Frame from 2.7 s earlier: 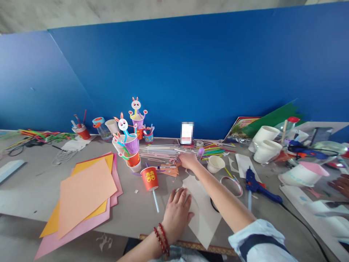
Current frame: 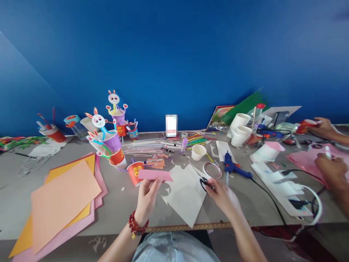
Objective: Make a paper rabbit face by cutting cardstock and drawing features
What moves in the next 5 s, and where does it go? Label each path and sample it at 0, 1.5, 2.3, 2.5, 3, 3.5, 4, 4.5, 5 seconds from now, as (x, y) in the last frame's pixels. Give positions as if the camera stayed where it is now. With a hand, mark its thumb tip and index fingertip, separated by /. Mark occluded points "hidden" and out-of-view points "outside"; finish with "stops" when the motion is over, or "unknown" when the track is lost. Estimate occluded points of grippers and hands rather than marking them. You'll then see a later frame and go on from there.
pink cardstock strip: (155, 175) (157, 180) (153, 178) (151, 177) (148, 174) (152, 173) (156, 171) (161, 170) (162, 171)
black-handled scissors: (203, 181) (179, 199) (174, 200) (173, 200) (170, 200) (172, 201) (174, 201) (171, 203) (171, 202)
left hand: (161, 177)/(162, 178) (163, 184)/(165, 184) (158, 183)/(160, 182) (155, 182)/(158, 180) (151, 180)/(151, 184) (152, 179)/(149, 186) (150, 177)/(152, 181) (157, 183)/(161, 188) (159, 183)/(160, 190)
right hand: (206, 186)/(208, 186) (181, 212)/(181, 211) (176, 211)/(179, 212) (174, 211)/(177, 212) (171, 210)/(178, 212) (171, 212)/(179, 214) (172, 213)/(182, 213) (171, 214)/(177, 215) (176, 216)/(176, 216)

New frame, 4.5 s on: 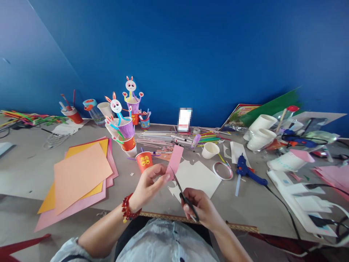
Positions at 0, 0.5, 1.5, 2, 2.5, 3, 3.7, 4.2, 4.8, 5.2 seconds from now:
pink cardstock strip: (174, 162) (176, 162) (177, 161) (165, 156) (163, 153) (164, 153) (176, 165) (177, 165) (182, 168) (186, 172)
black-handled scissors: (183, 194) (183, 194) (184, 192) (178, 188) (182, 192) (182, 195) stops
left hand: (170, 173)/(172, 179) (172, 173)/(172, 180) (172, 173)/(172, 179) (162, 167)/(165, 172) (161, 166)/(160, 171) (161, 166)/(162, 171) (171, 176)/(168, 185) (171, 176)/(169, 183) (170, 173)/(169, 180) (170, 173)/(168, 178)
right hand: (181, 205)/(185, 207) (186, 208)/(184, 207) (186, 205)/(185, 205) (178, 198)/(182, 200) (184, 206)/(184, 207) (185, 210)/(186, 209) (187, 206)/(185, 207) (187, 206)/(185, 207) (187, 207)/(186, 208) (184, 208)/(187, 208)

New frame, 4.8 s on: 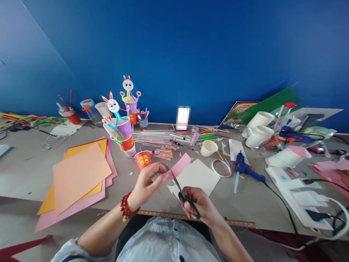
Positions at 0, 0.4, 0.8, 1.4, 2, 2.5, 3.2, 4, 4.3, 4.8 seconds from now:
pink cardstock strip: (179, 166) (184, 170) (182, 172) (186, 176) (183, 172) (185, 173) (175, 173) (182, 176) (185, 178) (185, 175)

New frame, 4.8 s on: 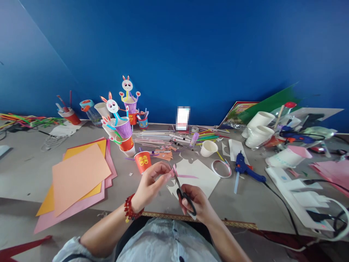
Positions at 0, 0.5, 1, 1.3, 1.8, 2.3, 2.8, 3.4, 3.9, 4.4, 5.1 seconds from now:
pink cardstock strip: (184, 176) (171, 164) (165, 156) (163, 157) (165, 162) (165, 160) (168, 161) (172, 163) stops
black-handled scissors: (180, 188) (175, 178) (170, 173) (169, 174) (171, 176) (170, 166) (168, 161) (183, 162) (182, 182) (180, 185) (180, 184)
small pink cardstock cutout: hidden hidden hidden hidden hidden hidden (163, 155) (173, 172) stops
left hand: (171, 172)/(170, 178) (167, 162)/(167, 166) (164, 158)/(161, 163) (162, 158)/(159, 163) (166, 162)/(164, 167) (163, 155)/(161, 159) (163, 156)/(161, 160) (173, 172)/(172, 177) (172, 170)/(170, 177) stops
right hand: (182, 200)/(182, 201) (174, 184)/(176, 191) (170, 175)/(171, 184) (171, 177)/(171, 187) (173, 183)/(173, 189) (171, 166)/(170, 177) (172, 160)/(165, 175) (172, 173)/(176, 174) (181, 192)/(181, 193) (179, 198)/(180, 199) (178, 195)/(179, 198)

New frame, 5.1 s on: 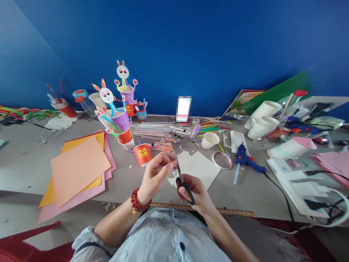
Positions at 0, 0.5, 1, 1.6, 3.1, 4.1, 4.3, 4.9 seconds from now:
black-handled scissors: (181, 177) (180, 178) (181, 179) (181, 180) (190, 159) (178, 180) stops
small pink cardstock cutout: (175, 164) (173, 164) (173, 165) (171, 166) (176, 175) (173, 165) stops
left hand: (174, 162)/(172, 169) (172, 162)/(169, 169) (173, 163)/(169, 168) (171, 164)/(168, 168) (178, 174)/(175, 178) (173, 163)/(170, 168) stops
right hand: (179, 188)/(180, 190) (178, 190)/(180, 191) (179, 192)/(184, 193) (176, 192)/(185, 193) (179, 171)/(180, 173) (174, 193)/(177, 193) stops

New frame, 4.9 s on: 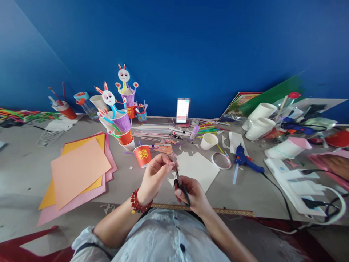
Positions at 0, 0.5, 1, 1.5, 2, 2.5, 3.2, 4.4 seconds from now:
black-handled scissors: (178, 180) (178, 180) (180, 181) (188, 165) (193, 164) (187, 160) (178, 178) (190, 160)
small pink cardstock cutout: (174, 164) (173, 165) (171, 165) (177, 167) (178, 170) (178, 172) (175, 160) (176, 168)
left hand: (174, 163)/(171, 167) (173, 163)/(170, 167) (173, 163)/(170, 166) (175, 165)/(176, 167) (175, 171)/(180, 169) (179, 171)/(177, 175) (173, 159)/(169, 165) (174, 167)/(175, 173)
right hand: (174, 191)/(179, 192) (175, 191)/(180, 193) (174, 192)/(183, 192) (174, 177)/(176, 174) (179, 169)/(179, 172) (178, 174)/(181, 175) (173, 187)/(175, 189) (177, 168)/(180, 173)

